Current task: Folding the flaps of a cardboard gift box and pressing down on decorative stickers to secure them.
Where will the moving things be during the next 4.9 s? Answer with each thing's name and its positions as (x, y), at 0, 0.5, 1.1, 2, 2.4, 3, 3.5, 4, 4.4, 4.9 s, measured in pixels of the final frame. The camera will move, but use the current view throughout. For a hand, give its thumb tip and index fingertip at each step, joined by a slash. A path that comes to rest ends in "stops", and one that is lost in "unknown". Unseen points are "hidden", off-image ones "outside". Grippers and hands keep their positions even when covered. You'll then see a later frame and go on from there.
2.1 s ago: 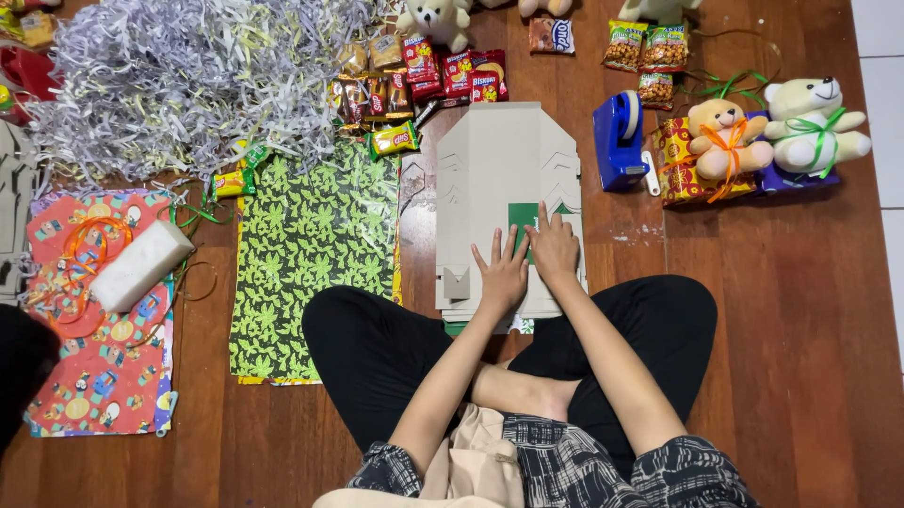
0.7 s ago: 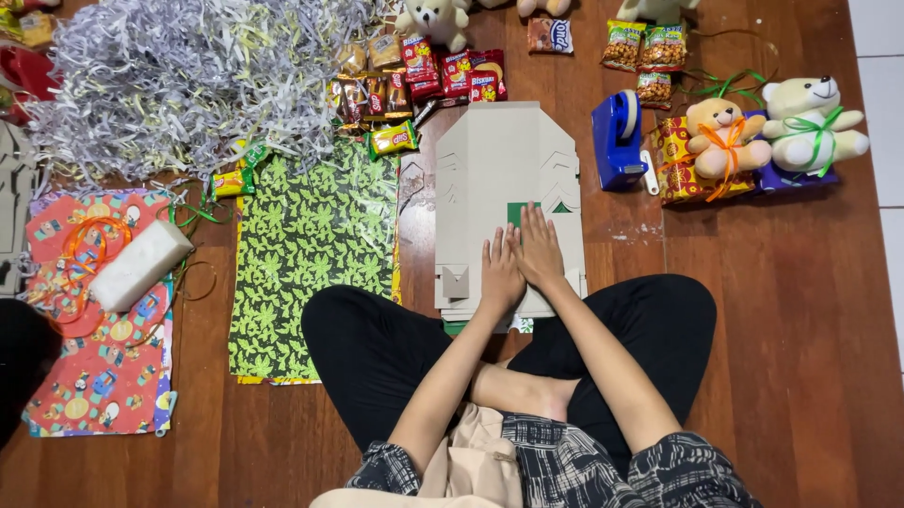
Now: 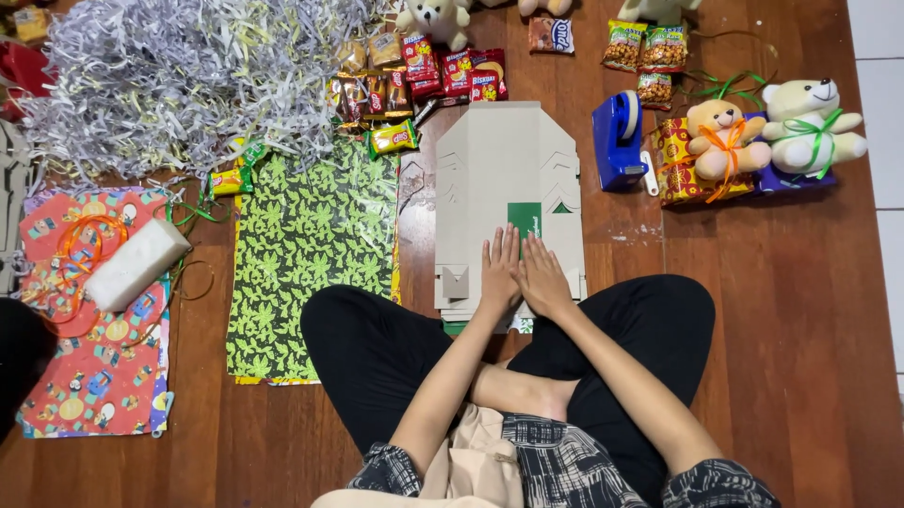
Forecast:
left hand: (523, 264)/(518, 230) (524, 264)/(520, 230) (524, 261)/(515, 231) (529, 268)/(508, 230) (522, 274)/(501, 226) (535, 281)/(508, 221) (498, 253)/(467, 226) (464, 240)/(444, 225) (481, 246)/(479, 234) (508, 262)/(487, 231)
right hand: (507, 265)/(524, 241) (509, 263)/(521, 242) (511, 219)/(524, 205) (516, 285)/(525, 272) (510, 290)/(519, 272) (522, 273)/(540, 247) stops

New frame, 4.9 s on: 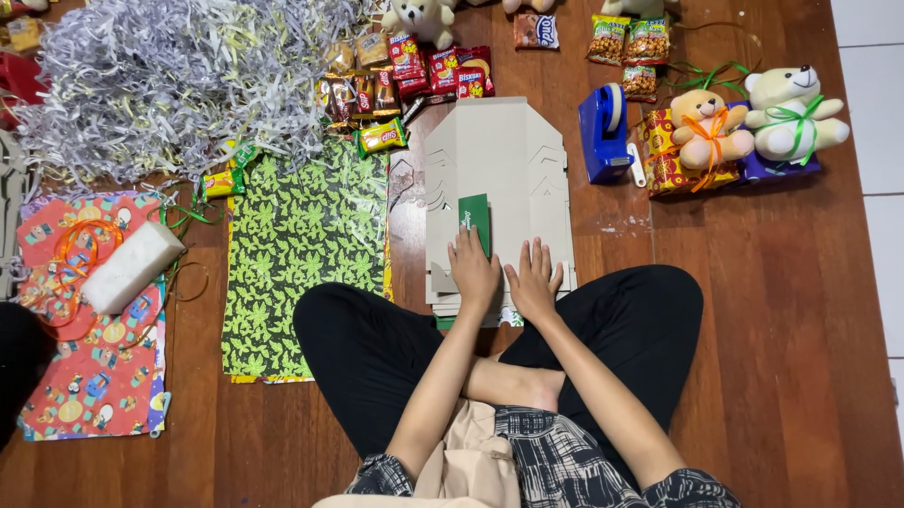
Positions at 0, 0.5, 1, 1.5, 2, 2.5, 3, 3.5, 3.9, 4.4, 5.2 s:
left hand: (495, 258)/(474, 228) (498, 268)/(479, 231) (499, 296)/(469, 265) (485, 287)/(472, 264) (481, 288)/(473, 269) (496, 291)/(472, 268) (494, 292)/(472, 272) (486, 290)/(475, 272) (483, 290)/(474, 270) (492, 294)/(473, 268) (503, 294)/(493, 277)
right hand: (506, 262)/(525, 243) (492, 268)/(493, 244) (488, 272)/(483, 251) (474, 284)/(465, 262) (465, 264)/(462, 244) (459, 231)/(463, 213) (449, 222)/(460, 204) (460, 256)/(463, 238) (463, 261)/(462, 246) (456, 219)/(460, 207) (449, 258)/(457, 238)

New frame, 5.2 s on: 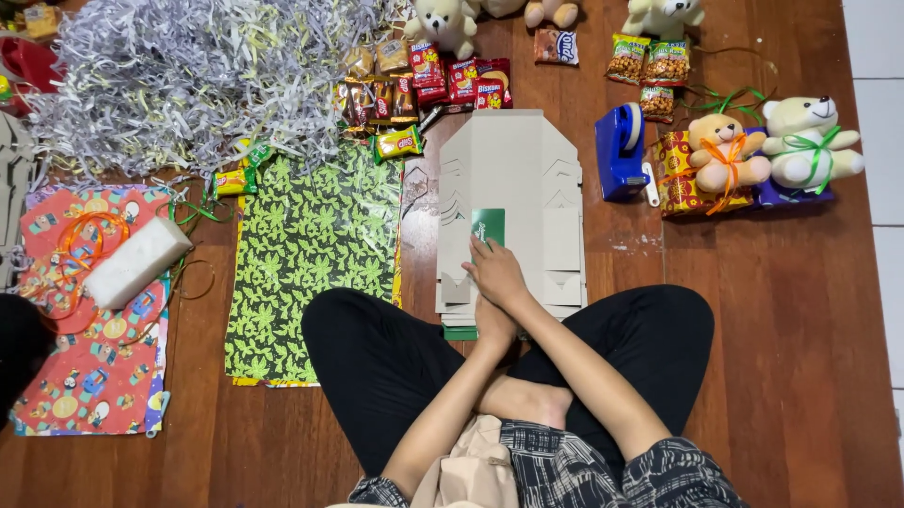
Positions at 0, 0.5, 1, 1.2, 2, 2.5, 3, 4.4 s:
left hand: (514, 302)/(504, 285) (499, 279)/(470, 251) (465, 252)/(469, 250) (454, 257)/(444, 246) (449, 270)/(443, 254) (449, 271)/(442, 255) (458, 268)/(451, 253) (459, 265)/(450, 246)
right hand: (462, 263)/(471, 244) (533, 258)/(541, 234) (571, 243)/(585, 230) (582, 244)/(599, 221) (564, 214)/(577, 183) (562, 213)/(571, 190) (571, 197)/(585, 180) (537, 206)/(545, 188)

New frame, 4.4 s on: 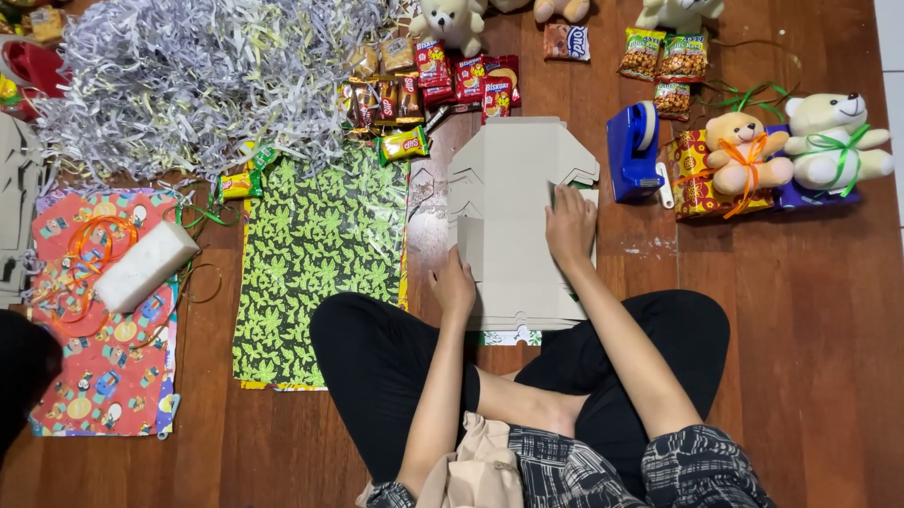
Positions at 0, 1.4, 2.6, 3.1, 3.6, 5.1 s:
left hand: (467, 267)/(458, 248) (539, 238)/(539, 208) (537, 238)/(537, 208) (539, 241)/(534, 209) (526, 236)/(526, 212) (485, 207)/(476, 192)
right hand: (546, 207)/(555, 188) (555, 188)/(567, 192) (555, 185)/(566, 189) (552, 228)/(557, 228) (535, 232)/(538, 209) (540, 230)/(567, 204)

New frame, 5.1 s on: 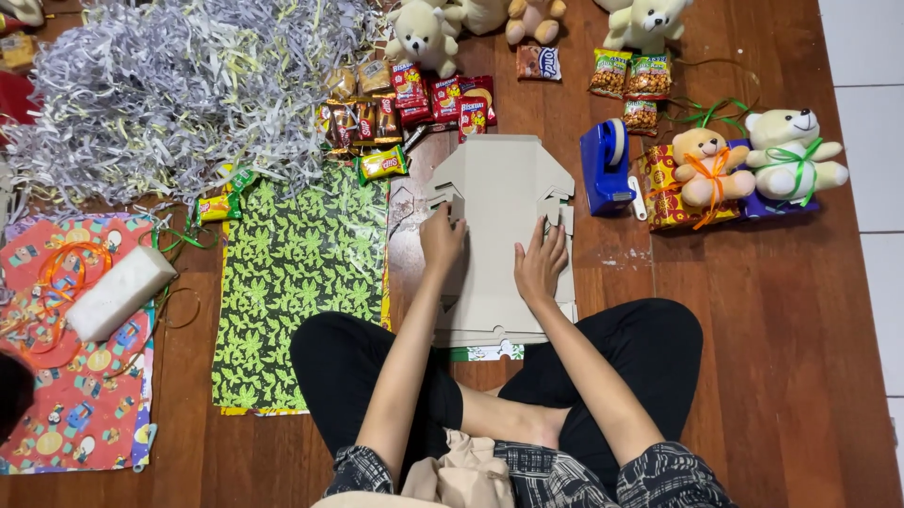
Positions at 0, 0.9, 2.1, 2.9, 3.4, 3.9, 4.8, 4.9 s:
left hand: (462, 223)/(453, 208) (482, 244)/(467, 216) (484, 244)/(465, 216) (482, 243)/(452, 223) (480, 248)/(465, 225) stops
right hand: (516, 243)/(541, 217) (519, 242)/(512, 213) (486, 211)/(460, 194) (486, 226)/(483, 205) (481, 245)/(469, 222) (478, 245)/(465, 224) (469, 210)/(463, 201) (466, 208)/(470, 196)

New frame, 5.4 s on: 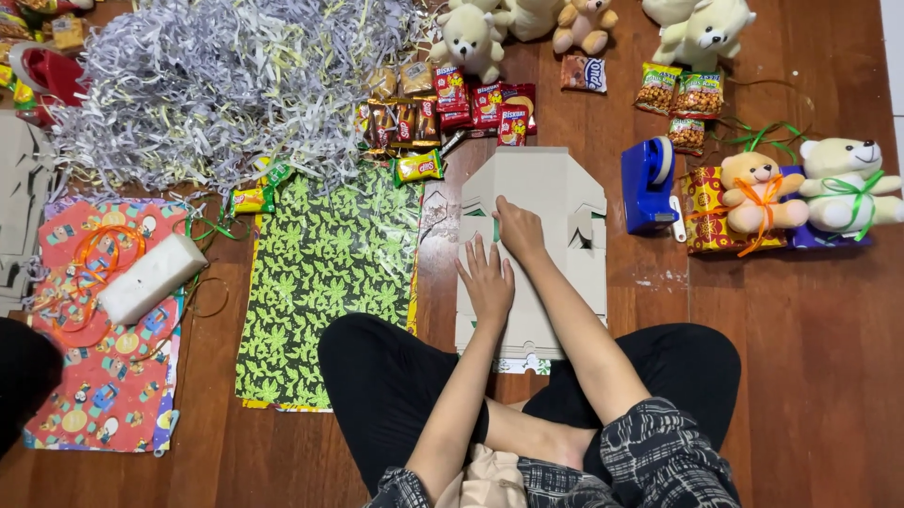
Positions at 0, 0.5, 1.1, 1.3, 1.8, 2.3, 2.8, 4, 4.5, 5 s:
flat cardboard gift box with green printed side: (531, 250) (531, 249) (530, 248) (529, 249) (530, 249) (527, 238) (526, 244) (529, 262) stops
left hand: (508, 259)/(495, 244) (507, 259)/(490, 247) (503, 260)/(494, 248) (505, 260)/(507, 250) (501, 251)/(495, 223) (497, 247)/(479, 217) (488, 244)/(475, 218) (490, 262)/(484, 241) (493, 263)/(488, 242) (493, 263)/(475, 238)
right hand: (494, 212)/(503, 211) (494, 221)/(497, 224) (503, 254)/(512, 252) (534, 281)/(534, 267) (590, 274)/(608, 260) (590, 274)/(598, 264) (601, 268)/(609, 262) (581, 216)/(591, 209) (576, 207)/(573, 212) (529, 234)/(561, 222)

